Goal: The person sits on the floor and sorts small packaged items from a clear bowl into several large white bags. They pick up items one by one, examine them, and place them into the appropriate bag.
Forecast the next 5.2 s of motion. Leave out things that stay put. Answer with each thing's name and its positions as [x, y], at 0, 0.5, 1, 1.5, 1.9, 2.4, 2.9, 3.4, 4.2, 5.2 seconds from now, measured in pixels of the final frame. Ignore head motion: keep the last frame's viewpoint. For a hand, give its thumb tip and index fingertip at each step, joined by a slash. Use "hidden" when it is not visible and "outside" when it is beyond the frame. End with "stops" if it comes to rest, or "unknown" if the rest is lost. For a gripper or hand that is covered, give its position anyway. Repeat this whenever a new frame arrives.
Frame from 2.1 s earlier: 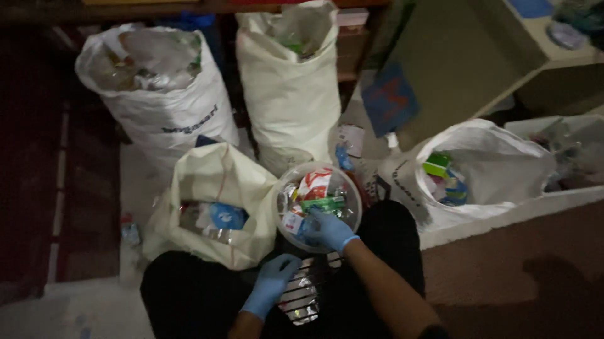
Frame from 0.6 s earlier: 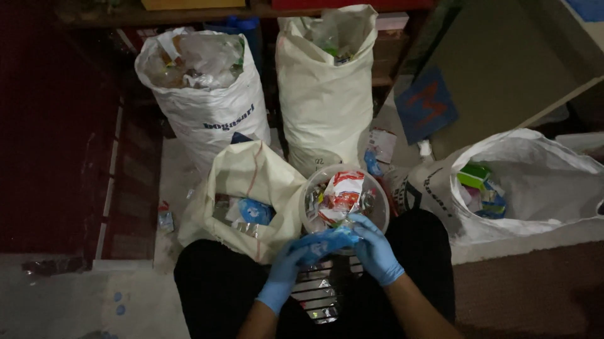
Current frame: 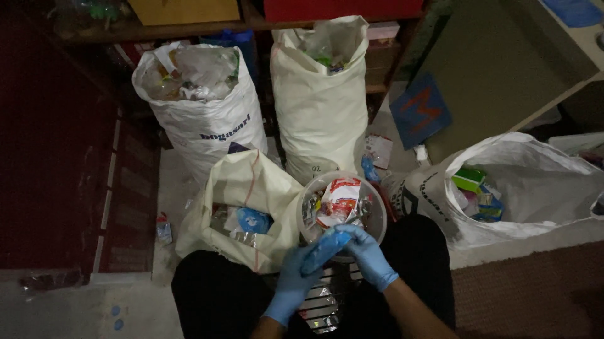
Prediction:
blue plastic wrapper: [325, 250] [318, 250] [326, 248] [490, 200] [489, 210] hidden hidden hidden hidden hidden
green and brown foil wrapper: [357, 226] [357, 226] [357, 226] [357, 226] [357, 226] [343, 231] [343, 214] [330, 241] [302, 269] [302, 274]
left hand: [319, 272]/[313, 248] [300, 252]/[300, 252] [303, 239]/[303, 238] [310, 261]/[319, 266] [305, 260]/[310, 259] [307, 260]/[311, 260] [314, 262]/[319, 258] [325, 272]/[326, 261] [290, 245]/[286, 256] [296, 248]/[296, 247]
right hand: [339, 241]/[336, 228] [338, 238]/[334, 232] [350, 233]/[349, 228] [498, 230]/[494, 229] [506, 232]/[516, 222] [352, 237]/[343, 221] [344, 225]/[345, 228] [332, 245]/[333, 244] [324, 290]/[323, 290] [310, 297]/[316, 300]

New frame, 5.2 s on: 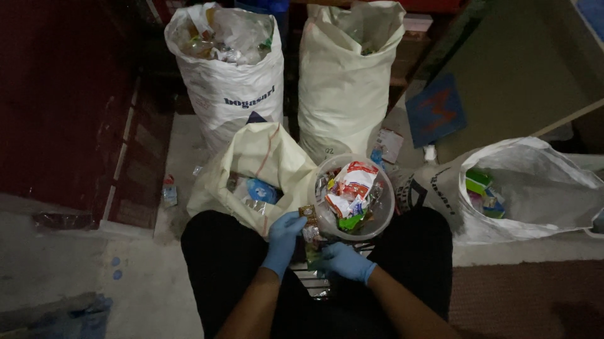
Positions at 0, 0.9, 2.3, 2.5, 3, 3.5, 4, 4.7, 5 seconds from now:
green and brown foil wrapper: [312, 240] [317, 243] [322, 234] [321, 231] [321, 238] [323, 237] [321, 232] [505, 198] hidden
left hand: [305, 218]/[305, 218] [312, 218]/[310, 217] [324, 235]/[318, 229] [321, 232]/[317, 230] [317, 237]/[318, 230] [319, 235]/[325, 230] [321, 234]/[320, 236] stops
right hand: [314, 265]/[319, 269] [322, 245]/[319, 244] [326, 232]/[325, 229] [326, 234]/[326, 228] [326, 235]/[321, 229] [328, 233]/[328, 228] [331, 231]/[333, 231] [528, 217]/[528, 212] [473, 212]/[472, 205]

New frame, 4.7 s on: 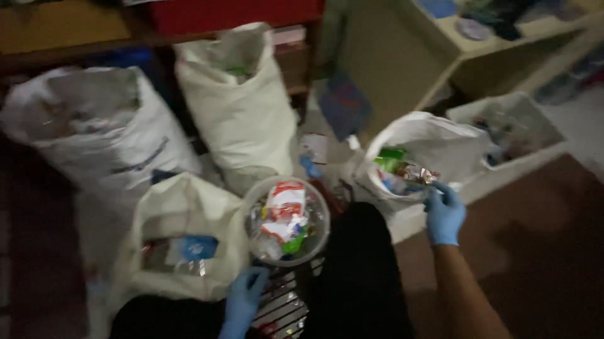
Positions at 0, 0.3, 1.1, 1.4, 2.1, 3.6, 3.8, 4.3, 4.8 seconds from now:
small silver sachet: hidden hidden hidden hidden [268, 280] [351, 188] [393, 177] hidden hidden
small bright green wrapper: hidden hidden [282, 246] [276, 231] [249, 268] [246, 269] [247, 271] [251, 271] [256, 273]
left hand: [263, 274]/[265, 274] [263, 273]/[266, 274] [265, 272]/[270, 273] [265, 270]/[268, 271] [263, 267]/[263, 270] [261, 272]/[262, 263] [262, 272]/[264, 261] [268, 272]/[266, 261] [274, 280]/[274, 266]
right hand: [432, 187]/[432, 182] [388, 199]/[385, 193] [293, 236]/[290, 232] [287, 228]/[291, 229] [272, 272]/[275, 272] [350, 198]/[347, 195] [392, 186]/[387, 185] [301, 242]/[295, 236] [278, 271]/[282, 272]

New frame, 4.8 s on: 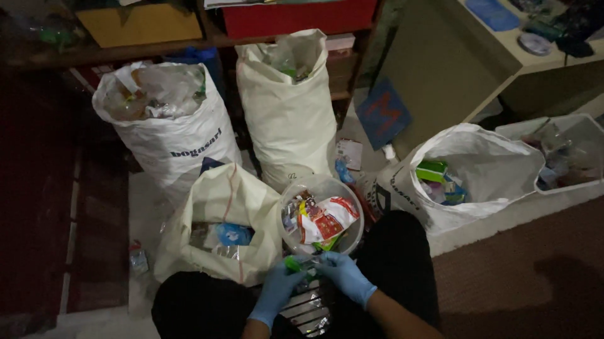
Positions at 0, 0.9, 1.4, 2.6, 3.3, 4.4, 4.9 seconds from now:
small silver sachet: [310, 266] [312, 255] [340, 230] [343, 229] [379, 207] hidden hidden
left hand: [310, 274]/[310, 260] [301, 265]/[304, 263] [295, 264]/[289, 274] [295, 266]/[297, 268] [288, 269]/[291, 269] [297, 269]/[296, 272] [302, 277]/[301, 282]
right hand: [314, 266]/[318, 268] [318, 256]/[316, 258] [342, 236]/[342, 237] [343, 237]/[343, 237] [384, 221]/[382, 217] [325, 250]/[320, 248] [304, 274]/[300, 269]

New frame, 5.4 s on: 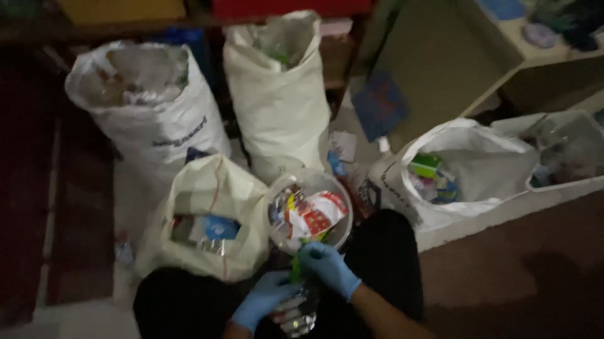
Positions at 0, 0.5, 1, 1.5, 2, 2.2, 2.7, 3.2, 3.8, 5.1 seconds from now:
red and white plastic wrapper: [314, 215] [314, 215] [314, 215] [314, 215] [318, 215] [313, 228] [308, 243] [311, 257] [296, 249] [288, 269]
small bright green wrapper: [297, 265] [342, 225] [432, 187] hidden hidden hidden hidden hidden hidden hidden
left hand: [298, 284]/[299, 286] [291, 276]/[296, 280] [290, 271]/[292, 278] [291, 273]/[294, 278] [288, 270]/[292, 275] [285, 265]/[291, 264] [284, 255]/[271, 234] [289, 257]/[291, 256] [255, 246]/[258, 253] [286, 267]/[279, 249]
right hand: [298, 257]/[302, 259] [355, 225]/[357, 221] [437, 204]/[436, 198] [413, 203]/[413, 196] [326, 221]/[334, 200] [337, 219]/[333, 209] [343, 232]/[341, 228] [336, 235]/[334, 236] [337, 218]/[336, 220] [298, 261]/[294, 252]

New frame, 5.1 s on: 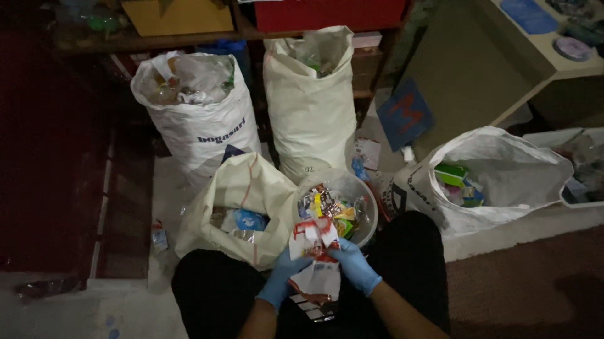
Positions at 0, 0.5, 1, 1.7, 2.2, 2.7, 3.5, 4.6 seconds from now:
red and white plastic wrapper: [315, 258] [317, 260] [317, 257] [323, 254] [310, 258] [310, 252] [312, 258] [490, 194]
left hand: [313, 257]/[306, 241] [302, 257]/[306, 263] [317, 259]/[311, 245] [310, 264]/[315, 253] [305, 260]/[308, 253] [320, 256]/[317, 243] [312, 260]/[320, 248] [312, 265]/[315, 262]
right hand: [326, 250]/[322, 241] [323, 260]/[323, 230] [325, 251]/[322, 243] [325, 255]/[324, 239] [311, 262]/[310, 253] [315, 263]/[311, 256] [314, 258]/[314, 235] [490, 196]/[466, 194]

